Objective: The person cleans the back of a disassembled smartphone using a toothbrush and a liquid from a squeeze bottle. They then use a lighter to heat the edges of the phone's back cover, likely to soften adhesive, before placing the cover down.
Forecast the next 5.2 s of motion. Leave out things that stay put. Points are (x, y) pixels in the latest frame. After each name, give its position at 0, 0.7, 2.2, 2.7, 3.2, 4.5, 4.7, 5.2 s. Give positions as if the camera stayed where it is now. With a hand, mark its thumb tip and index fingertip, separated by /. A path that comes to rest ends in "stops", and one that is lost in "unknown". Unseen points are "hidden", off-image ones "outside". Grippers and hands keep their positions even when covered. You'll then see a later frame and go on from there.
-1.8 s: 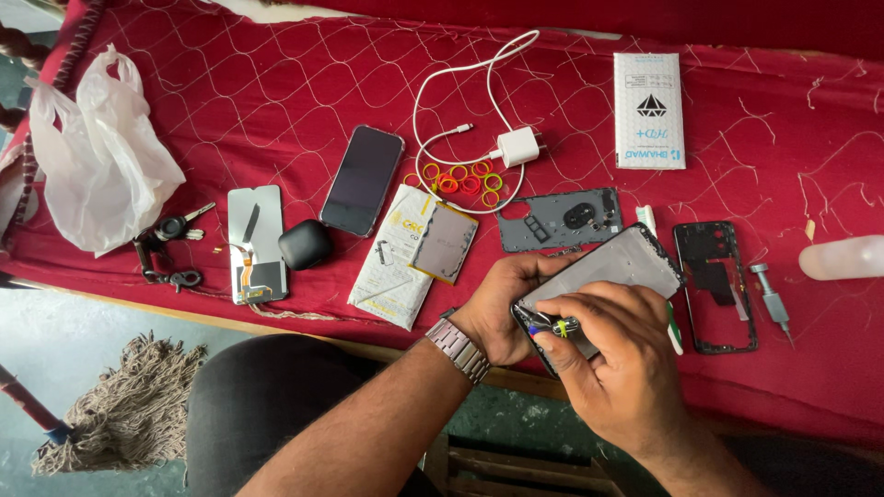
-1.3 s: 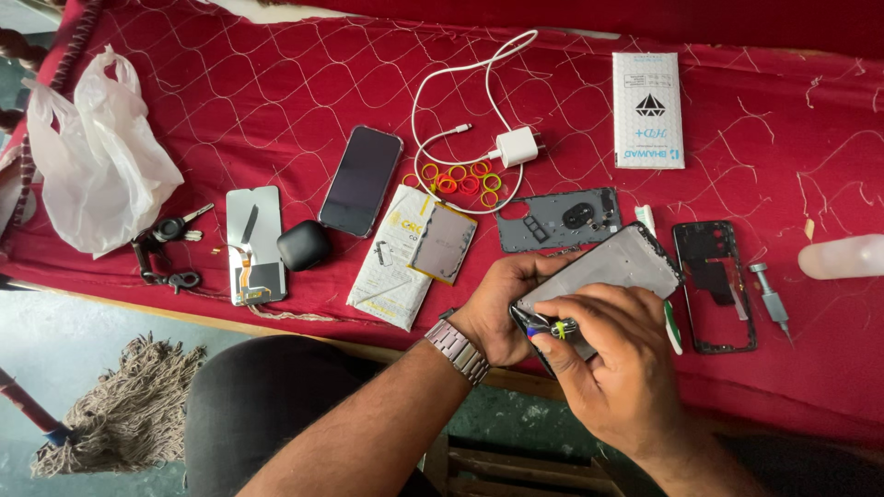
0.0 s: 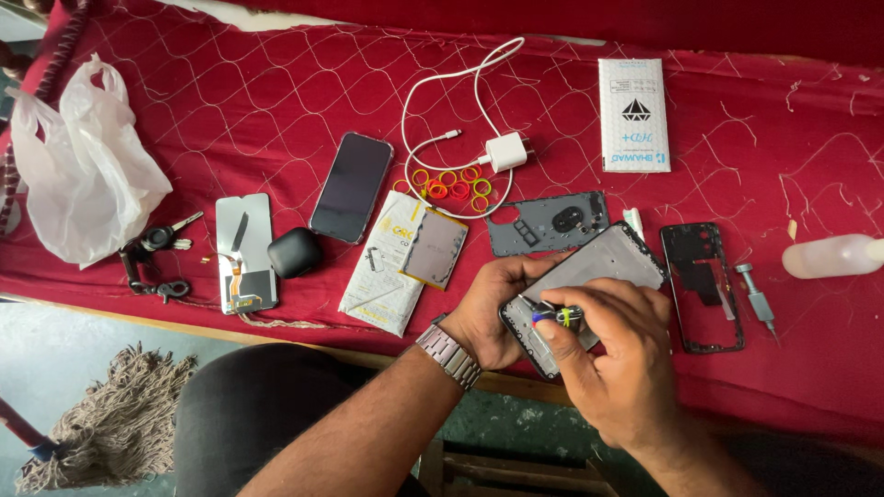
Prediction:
phone chassis with grey metal plate: (583, 293) (587, 294) (581, 296) (583, 295) (583, 295) (595, 280) (532, 186) (559, 325)
small rolled-up glue tube: (558, 318) (564, 311) (601, 280) (617, 269) (626, 259) (713, 229) (790, 217) (703, 223)
left hand: (549, 260)/(588, 258) (547, 262)/(585, 259) (540, 264)/(591, 265) (540, 265)/(593, 260) (539, 264)/(591, 257) (535, 250)/(597, 231) (454, 193)/(499, 141) (547, 292)/(562, 274)
right hand: (539, 327)/(548, 297) (543, 321)/(552, 292) (582, 290)/(591, 263) (594, 276)/(603, 254) (605, 269)/(616, 246) (696, 226)/(714, 213) (766, 217)/(797, 196) (684, 227)/(702, 203)

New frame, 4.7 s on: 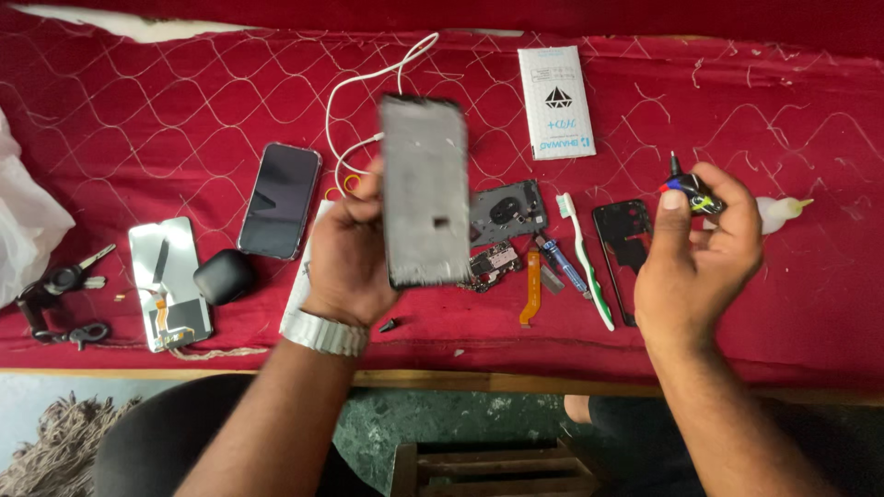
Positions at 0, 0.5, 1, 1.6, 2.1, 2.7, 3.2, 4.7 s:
phone chassis with grey metal plate: (425, 192) (494, 323) (497, 337) stops
small rolled-up glue tube: (692, 193) (622, 206) (566, 224) (378, 195) (407, 241) (466, 284) (463, 286) (461, 304)
small black glue cap: (389, 326) (389, 326) (389, 326) (389, 326) (454, 306) (498, 269) (496, 265) hidden
left hand: (375, 201)/(417, 144) (490, 287)/(505, 268) (499, 286)/(500, 247) (384, 210)/(388, 200) (438, 246)/(411, 237) (502, 314)/(481, 282) (500, 314)/(476, 288) (488, 333)/(466, 302)
right hand: (671, 196)/(696, 174) (604, 211)/(619, 187) (549, 233)/(559, 204) (431, 319)/(425, 298) (450, 308)/(442, 284) (509, 263)/(496, 250) (507, 266)/(495, 252) (473, 303)/(474, 298)

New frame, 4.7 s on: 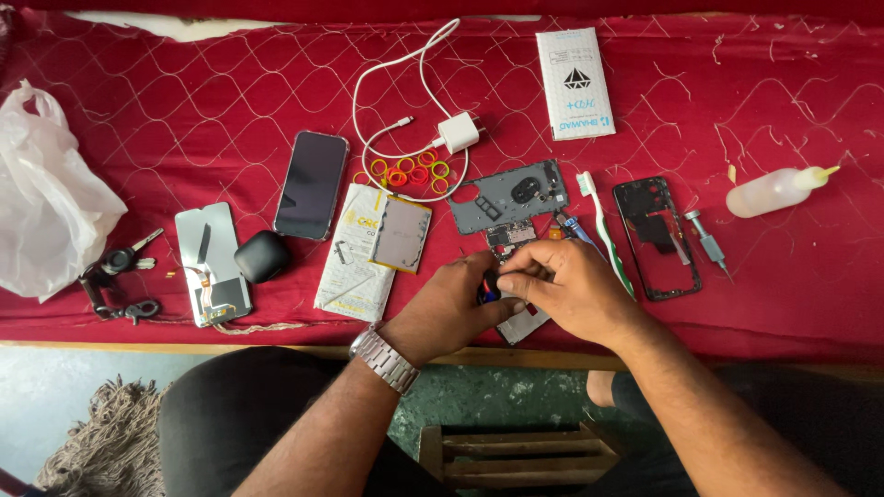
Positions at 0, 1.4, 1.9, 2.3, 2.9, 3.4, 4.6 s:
phone chassis with grey metal plate: (525, 320) (525, 320) (525, 320) (525, 320) (525, 320) (578, 281) (441, 288)
small rolled-up glue tube: (490, 284) (443, 259) (439, 260) (439, 260) (439, 260) (439, 260) hidden
phone display panel with orange flex cable: (213, 264) (213, 264) (208, 246) (158, 212) (555, 254) (644, 205) (620, 250)
left hand: (519, 312)/(495, 283) (344, 226)/(320, 200) (225, 252)/(176, 245) (184, 207)/(157, 207) (559, 240)/(539, 216) (557, 298)/(524, 240) (416, 209)/(470, 208)
right hand: (503, 282)/(504, 278) (470, 279)/(466, 288) (491, 265)/(500, 238) (486, 273)/(488, 250) (577, 254)/(577, 211) (662, 196)/(610, 185) (601, 296)/(636, 194)

